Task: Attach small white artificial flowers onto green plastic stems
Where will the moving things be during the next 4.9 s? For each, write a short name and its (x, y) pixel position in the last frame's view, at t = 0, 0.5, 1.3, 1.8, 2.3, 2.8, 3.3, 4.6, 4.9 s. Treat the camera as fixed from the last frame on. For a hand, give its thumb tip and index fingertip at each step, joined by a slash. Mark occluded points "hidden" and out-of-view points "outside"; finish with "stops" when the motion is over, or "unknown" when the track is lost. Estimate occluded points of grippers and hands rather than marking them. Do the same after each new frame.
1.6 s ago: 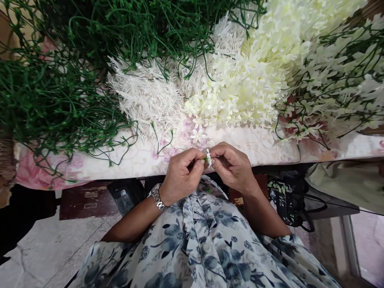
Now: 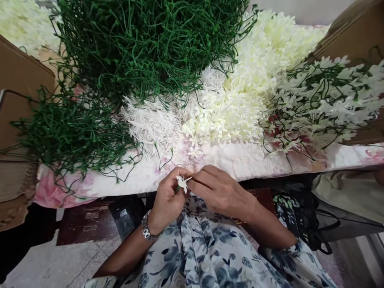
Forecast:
green forked plastic stem: (187, 179) (176, 172) (185, 178) (190, 183) (191, 182) (193, 178) (192, 178) (180, 175) (188, 171)
small white artificial flower: (182, 184) (167, 179) (174, 183) (183, 189) (188, 190) (192, 184) (193, 185) (184, 174) (194, 169)
small white artificial flower: (194, 151) (194, 151) (195, 176) (195, 180) (196, 179) (197, 174) (196, 174) (195, 172) (206, 172)
left hand: (187, 187)/(194, 180) (178, 176)/(176, 174) (185, 181)/(185, 178) (178, 190)/(192, 181) (179, 190)/(194, 182) (182, 184)/(195, 176) (182, 184)/(195, 177) (188, 177)/(191, 175) (200, 174)/(197, 179)
right hand: (195, 189)/(189, 188) (198, 159)/(197, 155) (201, 176)/(200, 179) (203, 182)/(199, 184) (203, 182)/(198, 182) (204, 177)/(199, 178) (204, 176)/(199, 179) (211, 176)/(205, 170) (215, 175)/(210, 175)

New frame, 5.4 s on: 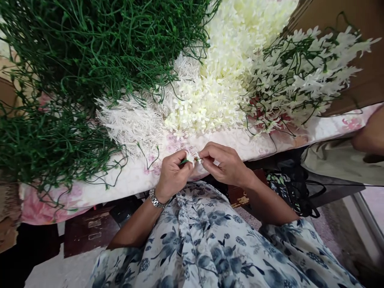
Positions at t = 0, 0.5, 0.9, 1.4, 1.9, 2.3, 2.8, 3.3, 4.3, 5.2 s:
green forked plastic stem: (184, 162) (186, 159) (187, 159) (185, 160) (190, 160) (281, 120) hidden hidden hidden hidden
small white artificial flower: (190, 158) (192, 153) (192, 153) (189, 155) (193, 159) (269, 124) hidden hidden hidden hidden
small white artificial flower: (198, 158) (198, 157) (198, 157) (200, 155) (206, 156) (284, 116) hidden hidden hidden hidden
green forked plastic stem: (150, 164) (150, 164) (150, 164) (150, 164) (150, 164) (150, 164) (150, 164) (150, 164) (173, 164) (169, 157)
left hand: (192, 163)/(188, 168) (192, 160)/(180, 167) (193, 160)/(181, 167) (196, 161)/(193, 165) (198, 163)/(196, 157) (196, 166)/(197, 156) (174, 166)/(180, 162) (149, 173)/(152, 164) (167, 173)/(171, 177) (169, 164)/(169, 155)
right hand: (204, 159)/(201, 162) (204, 157)/(201, 160) (204, 158)/(201, 161) (205, 157)/(203, 160) (214, 155)/(209, 158) (283, 128)/(280, 124) (297, 129)/(293, 122) (208, 145)/(201, 142) (170, 172)/(168, 172) (178, 163)/(168, 159)

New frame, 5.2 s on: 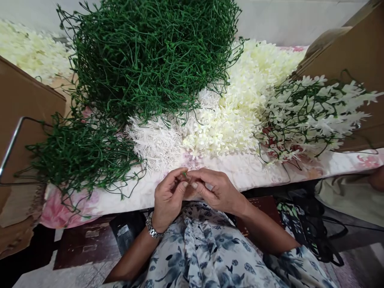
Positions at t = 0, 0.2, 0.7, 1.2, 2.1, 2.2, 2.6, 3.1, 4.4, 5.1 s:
green forked plastic stem: (186, 175) (182, 177) (184, 182) (195, 179) (200, 188) (202, 191) (204, 192) (203, 192) (205, 191) (200, 186)
small white artificial flower: hidden hidden (213, 161) (200, 185) (211, 187) (212, 189) (209, 192) (207, 192) (209, 192) (204, 186)
left hand: (186, 182)/(186, 173) (181, 182)/(183, 180) (180, 181)/(182, 180) (197, 184)/(197, 187) (200, 192)/(207, 192) (200, 194)/(209, 193) (204, 197)/(209, 204) (203, 196)/(199, 209) (202, 193)/(208, 193) (200, 186)/(202, 188)
right hand: (197, 183)/(187, 177) (207, 164)/(205, 159) (215, 163)/(213, 167) (207, 188)/(205, 188) (216, 188)/(212, 190) (218, 190)/(214, 193) (217, 194)/(211, 197) (214, 195)/(212, 199) (214, 192)/(210, 193) (211, 188)/(208, 188)

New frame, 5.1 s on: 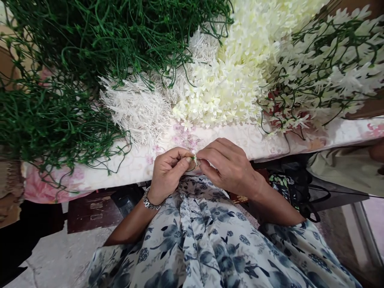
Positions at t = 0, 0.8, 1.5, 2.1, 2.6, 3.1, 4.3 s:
green forked plastic stem: (191, 159) (189, 157) (185, 161) (176, 165) (165, 163) (165, 155) (171, 156)
small white artificial flower: (195, 158) (193, 156) (173, 156) (165, 167) (152, 165) (144, 159) (152, 160)
small white artificial flower: hidden hidden hidden hidden hidden (187, 120) (193, 145)
left hand: (191, 158)/(193, 160) (189, 159)/(193, 162) (173, 159)/(170, 158) (177, 167)/(174, 167) (176, 164)/(176, 164) (167, 155)/(167, 156) (175, 156)/(174, 156)
right hand: (202, 160)/(199, 161) (198, 157)/(196, 160) (203, 157)/(198, 144) (189, 167)/(179, 170) (176, 170)/(168, 170) (194, 123)/(192, 125) (200, 147)/(195, 149)

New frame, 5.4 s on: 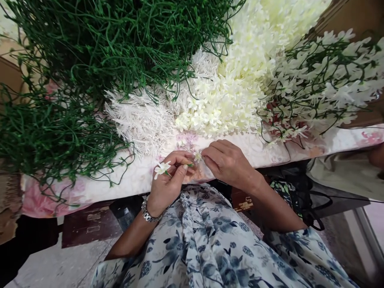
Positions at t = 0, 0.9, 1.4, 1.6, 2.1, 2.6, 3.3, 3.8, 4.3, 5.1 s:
green forked plastic stem: (187, 165) (191, 167) (193, 177) (194, 178) (191, 175) (196, 176) (196, 173) (195, 173) (190, 169) (192, 167)
small white artificial flower: (161, 170) (167, 168) (160, 182) (162, 181) (157, 181) (169, 184) (179, 181) (182, 180) (167, 175) (172, 174)
small white artificial flower: (198, 156) (199, 158) (203, 163) (204, 166) (205, 173) (205, 181) (201, 176) (200, 174) (195, 170) (196, 169)
left hand: (188, 164)/(192, 168) (191, 166)/(194, 170) (193, 177)/(198, 177) (194, 178)/(199, 178) (191, 175)/(195, 175) (193, 176)/(196, 177) (194, 173)/(197, 176) (193, 172)/(196, 177) (191, 168)/(193, 170) (190, 167)/(193, 170)
right hand: (207, 155)/(206, 159) (203, 156)/(203, 160) (210, 167)/(203, 167) (210, 167)/(205, 166) (212, 171)/(205, 171) (213, 178)/(207, 179) (207, 174)/(203, 175) (204, 172)/(201, 173) (202, 171)/(199, 173) (202, 167)/(199, 170)

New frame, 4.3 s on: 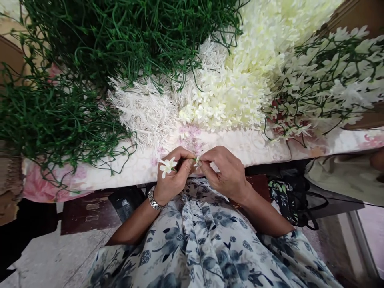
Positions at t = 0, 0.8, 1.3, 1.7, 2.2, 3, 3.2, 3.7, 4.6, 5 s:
green forked plastic stem: (192, 161) (193, 160) (192, 161) (193, 161) (193, 161) (181, 163) (184, 163) (192, 161) (198, 159) (197, 158)
small white artificial flower: (168, 166) (173, 165) (176, 166) (179, 169) (182, 166) (169, 160) (172, 160) (180, 154) (189, 153) (193, 151)
small white artificial flower: (197, 162) (198, 161) (197, 160) (197, 161) (197, 161) (199, 162) (202, 165) (209, 159) stops
left hand: (192, 159)/(194, 162) (192, 159)/(194, 163) (191, 161)/(194, 164) (191, 162)/(195, 164) (190, 161)/(195, 163) (201, 163)/(195, 163) (203, 164)/(198, 163) (204, 159)/(204, 161) (201, 159)/(202, 160) (202, 158)/(203, 164)
right hand: (204, 163)/(201, 165) (204, 159)/(200, 162) (203, 160)/(199, 160) (203, 160)/(200, 160) (201, 160)/(198, 161) (213, 170)/(206, 163) (213, 166)/(207, 166) (221, 162)/(215, 160) (216, 158)/(211, 161) (213, 158)/(209, 161)

